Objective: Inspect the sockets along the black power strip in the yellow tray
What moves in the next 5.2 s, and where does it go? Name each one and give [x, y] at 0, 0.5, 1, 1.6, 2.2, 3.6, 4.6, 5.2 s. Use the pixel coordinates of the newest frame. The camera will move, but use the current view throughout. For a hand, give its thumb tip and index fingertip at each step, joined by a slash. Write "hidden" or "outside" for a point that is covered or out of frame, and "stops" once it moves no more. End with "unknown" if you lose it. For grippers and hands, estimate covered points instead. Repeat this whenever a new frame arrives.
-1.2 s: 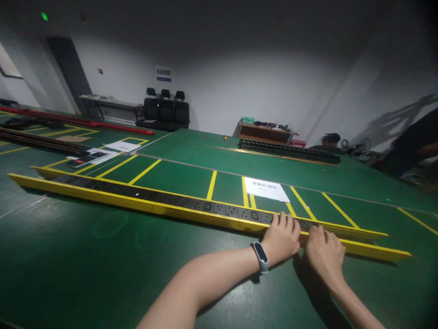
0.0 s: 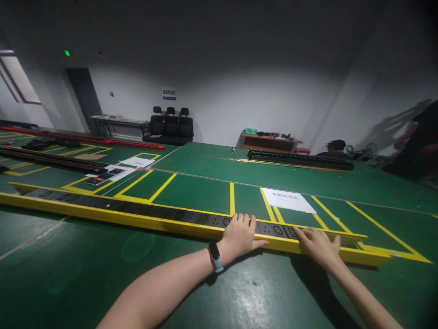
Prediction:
long yellow tray with black socket strip: [188, 222] [192, 224] [196, 225] [196, 225] [199, 225] [204, 223] stops
left hand: [269, 245]/[253, 217] [269, 244]/[253, 217] [268, 244]/[253, 216] [268, 244]/[254, 217] [266, 244]/[253, 217] [259, 240]/[255, 220] [264, 248]/[267, 231] [248, 242]/[250, 239]
right hand: [295, 229]/[298, 242] [298, 234]/[311, 242] [306, 233]/[321, 230] [317, 234]/[313, 227] [287, 240]/[278, 226] [273, 240]/[270, 227] [285, 235]/[283, 230] [259, 236]/[251, 226]

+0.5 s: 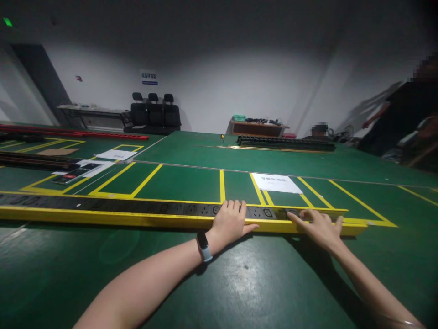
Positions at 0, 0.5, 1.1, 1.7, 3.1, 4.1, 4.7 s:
long yellow tray with black socket strip: [181, 216] [185, 216] [185, 216] [187, 216] [193, 214] stops
left hand: [259, 227]/[244, 202] [258, 227]/[244, 202] [258, 228]/[244, 202] [256, 228]/[243, 203] [250, 225]/[246, 205] [254, 233]/[257, 215] [239, 229]/[240, 225]
right hand: [287, 215]/[299, 221] [294, 213]/[307, 208] [304, 213]/[300, 207] [277, 222]/[268, 209] [263, 224]/[261, 211] [274, 217]/[273, 212] [250, 221]/[242, 212]

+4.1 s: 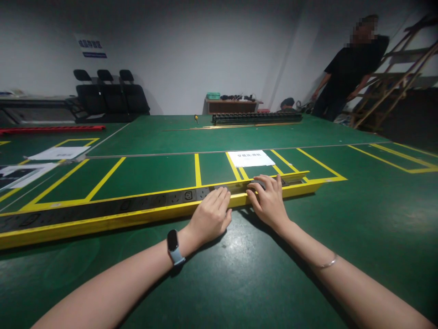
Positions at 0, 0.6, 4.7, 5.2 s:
long yellow tray with black socket strip: [161, 207] [161, 207] [179, 203] [178, 203]
left hand: [231, 211]/[232, 194] [214, 211]/[216, 207] unknown
right hand: [249, 192]/[248, 187] [226, 201]/[217, 193] [218, 206]/[215, 194] [228, 194]/[230, 193]

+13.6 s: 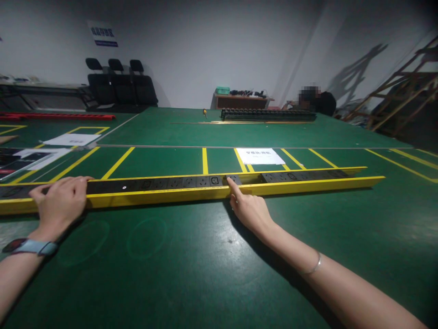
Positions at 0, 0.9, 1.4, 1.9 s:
small black socket module: [233, 180] [241, 180] [248, 180] [252, 179]
right hand: [235, 197]/[230, 179] [238, 195]/[234, 181] [246, 194]/[242, 182] [240, 192]/[238, 178]

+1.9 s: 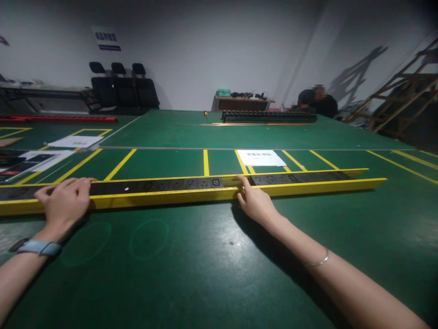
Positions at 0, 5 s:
long yellow tray with black socket strip: [211, 189] [220, 187]

